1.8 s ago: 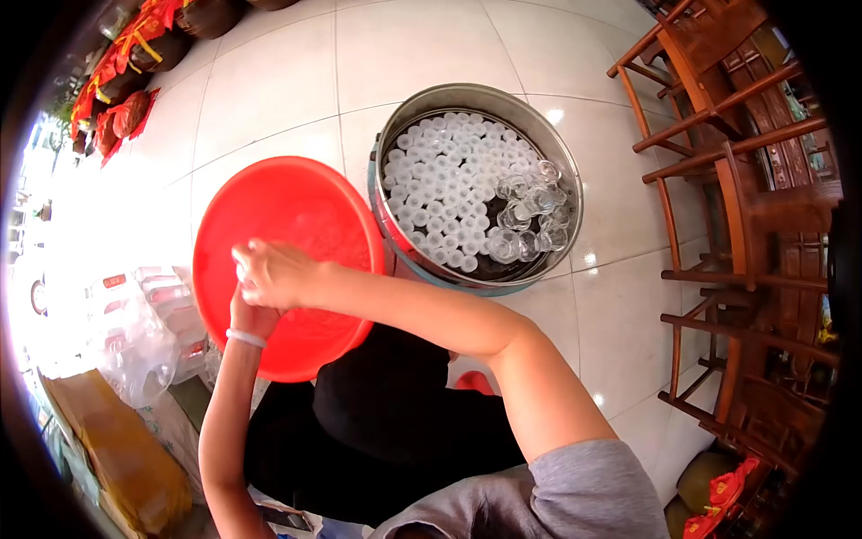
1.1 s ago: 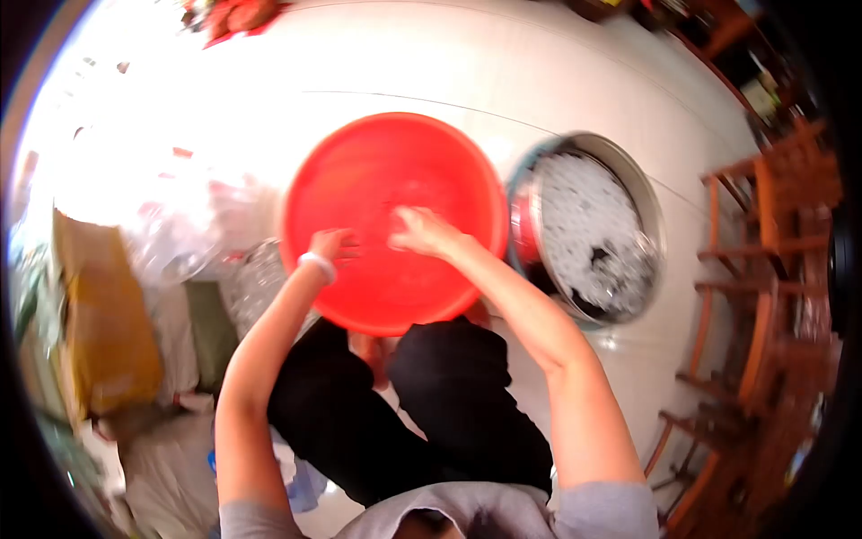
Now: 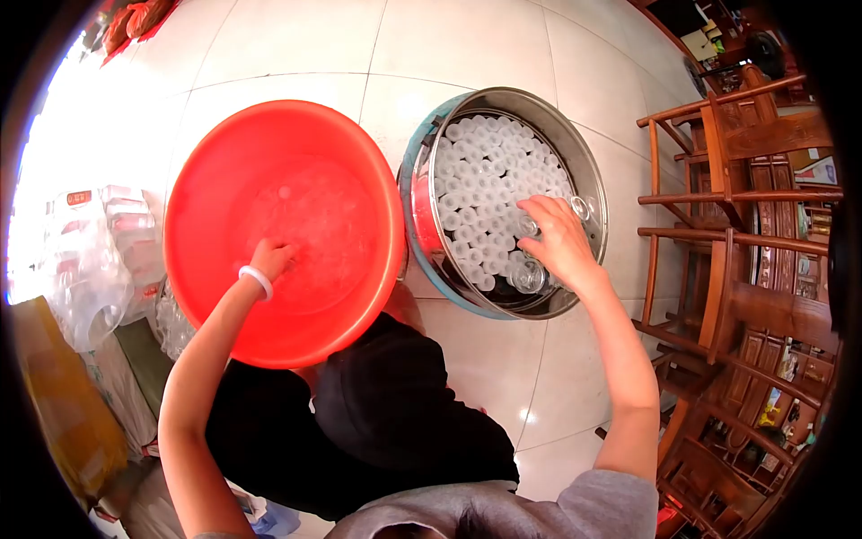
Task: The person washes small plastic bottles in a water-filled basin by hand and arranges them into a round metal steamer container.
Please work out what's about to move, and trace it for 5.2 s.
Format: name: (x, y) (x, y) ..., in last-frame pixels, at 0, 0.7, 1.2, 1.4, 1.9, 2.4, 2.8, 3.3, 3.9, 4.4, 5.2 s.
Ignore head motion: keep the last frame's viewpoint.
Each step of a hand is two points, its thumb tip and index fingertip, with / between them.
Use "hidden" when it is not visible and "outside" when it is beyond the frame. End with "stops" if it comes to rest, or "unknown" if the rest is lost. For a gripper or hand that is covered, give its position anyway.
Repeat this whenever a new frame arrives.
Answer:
small clear bottle: hidden hidden hidden hidden (230, 226) (568, 160) (580, 185) (580, 183) (581, 193) stops
left hand: (293, 247)/(296, 253) (289, 223)/(287, 215) (307, 234)/(312, 239) (298, 240)/(306, 247) (244, 219)/(263, 224) (276, 259)/(278, 264) (284, 262)/(286, 265) (288, 260)/(288, 264) (276, 253)/(270, 240) (306, 253)/(300, 247) (337, 259)/(348, 270)
right hand: (526, 243)/(524, 208) (475, 265)/(478, 243) (338, 305)/(337, 284) (290, 269)/(296, 230) (255, 261)/(246, 233) (564, 182)/(577, 147) (580, 199)/(589, 171) (578, 197)/(591, 169) (498, 278)/(503, 256) (329, 291)/(330, 285) (330, 278)/(331, 274)

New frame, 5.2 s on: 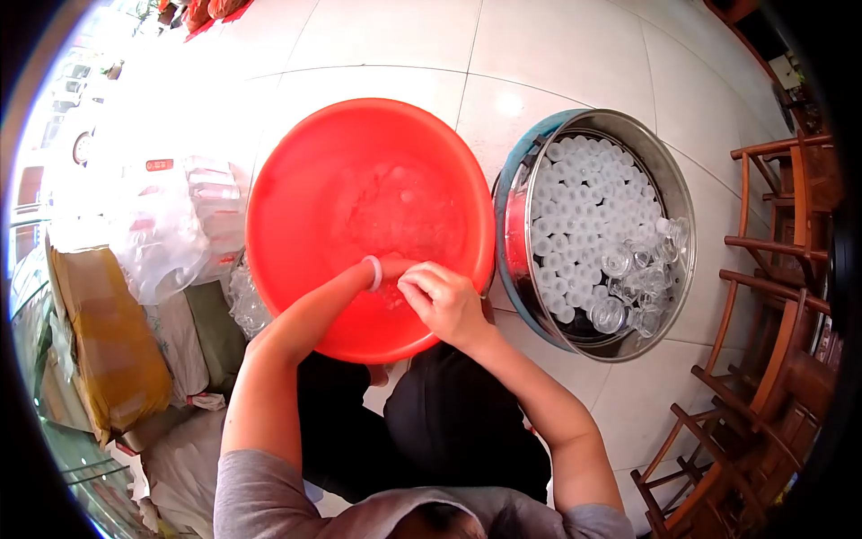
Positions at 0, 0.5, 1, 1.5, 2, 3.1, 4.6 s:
small clear bottle: hidden (383, 264) (330, 251) (313, 237) (385, 246) (392, 243) (371, 234)
small clear bottle: hidden (364, 284) (306, 282) (313, 267) (315, 262) (307, 260) (352, 271)
left hand: (419, 263)/(429, 274) (382, 234)/(407, 272) (289, 222)/(354, 235) (317, 240)/(332, 238) (322, 234)/(335, 235) (314, 234)/(322, 235) (354, 271)/(347, 247)
right hand: (408, 286)/(410, 282) (385, 279)/(395, 233) (291, 258)/(309, 216) (301, 257)/(305, 224) (377, 254)/(372, 232) (386, 225)/(387, 198) (370, 215)/(372, 209)

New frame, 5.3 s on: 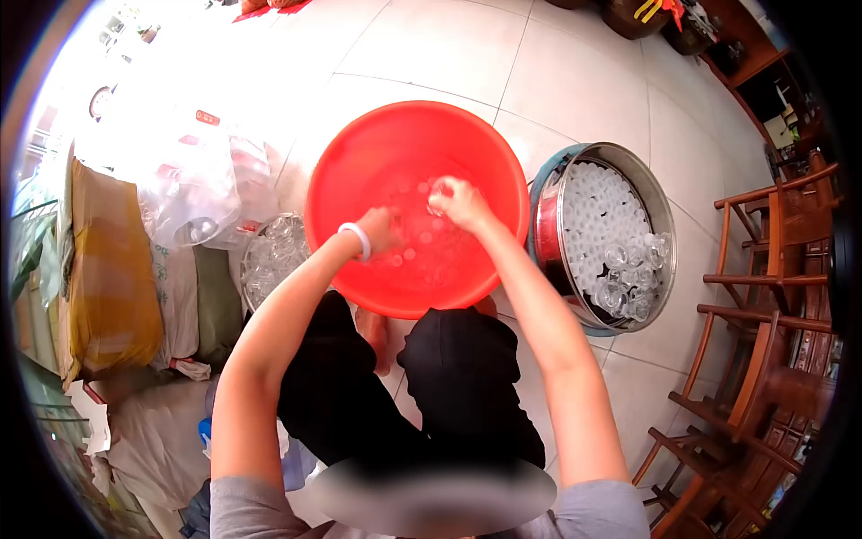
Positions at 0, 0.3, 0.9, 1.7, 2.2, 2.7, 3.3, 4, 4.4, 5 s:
small clear bottle: (439, 198) (450, 211) (584, 157) (655, 216) (654, 217) (671, 224) stops
small clear bottle: hidden hidden hidden hidden hidden hidden (441, 212) (430, 221) (677, 198) (651, 209)
small clear bottle: (392, 236) (388, 239) (379, 247) (397, 249) (392, 250) (400, 245) (368, 223) (378, 219) (387, 222) (395, 224)
left hand: (399, 238)/(397, 227) (393, 236)/(388, 224) (404, 234)/(395, 223) (423, 232)/(412, 229) (421, 232)/(407, 225) (432, 220)/(430, 227) (384, 182)/(387, 208) (388, 188)/(394, 207) (399, 203)/(400, 219) (407, 203)/(408, 218)
right hand: (430, 202)/(435, 194) (437, 197)/(436, 190) (555, 171)/(570, 139) (647, 229)/(654, 207) (647, 227)/(655, 206) (450, 236)/(454, 188) (425, 231)/(435, 209) (420, 222)/(426, 201) (666, 196)/(679, 184) (655, 221)/(665, 207)

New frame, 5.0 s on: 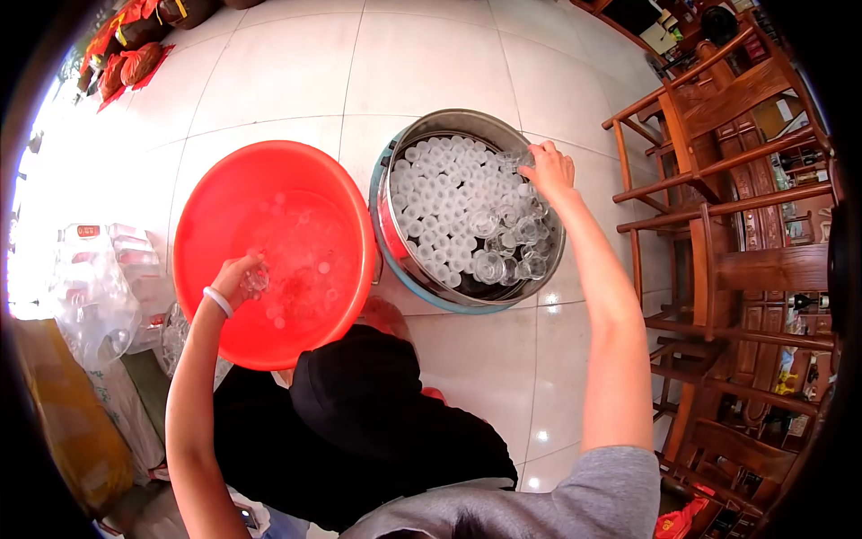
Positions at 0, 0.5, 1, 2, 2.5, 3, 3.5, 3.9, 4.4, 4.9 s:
small clear bottle: (255, 280) (258, 279) (255, 279) (256, 280) (267, 268) (229, 222) (291, 266) (303, 271) (270, 249) (228, 237)
left hand: (258, 256)/(264, 269) (263, 256)/(267, 268) (258, 255)/(264, 269) (259, 254)/(266, 269) (260, 250)/(278, 254) (223, 245)/(242, 251) (238, 253)/(249, 257) (243, 259)/(251, 262) (247, 260)/(250, 268) (244, 263)/(246, 272)
right hand: (524, 171)/(531, 153) (522, 177)/(528, 159) (512, 154)/(511, 156) (501, 157)/(516, 147) (345, 242)/(349, 196) (243, 265)/(246, 245) (272, 276)/(266, 260) (291, 279)/(290, 261) (274, 261)/(272, 244) (237, 247)/(231, 239)

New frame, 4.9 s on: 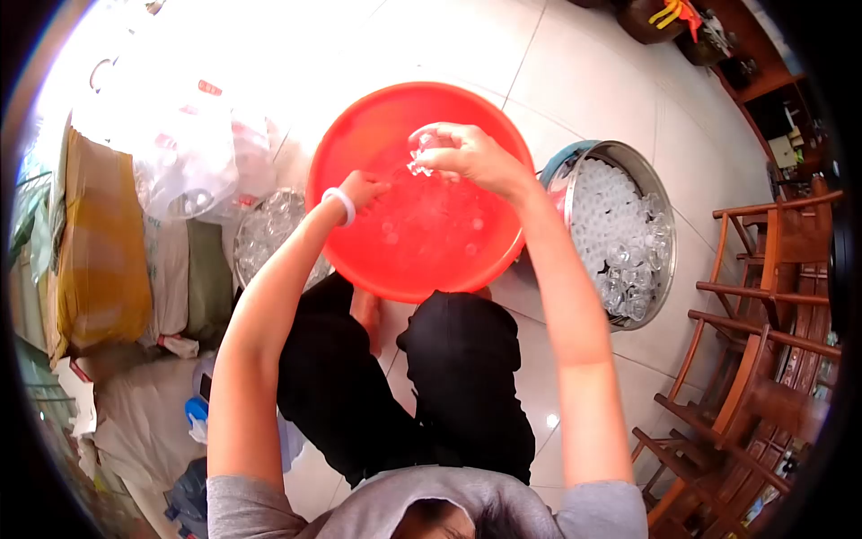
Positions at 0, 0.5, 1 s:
small clear bottle: (424, 152) (435, 193) (435, 171)
right hand: (433, 165)/(422, 156) (428, 202)/(426, 189) (428, 188)/(424, 172)

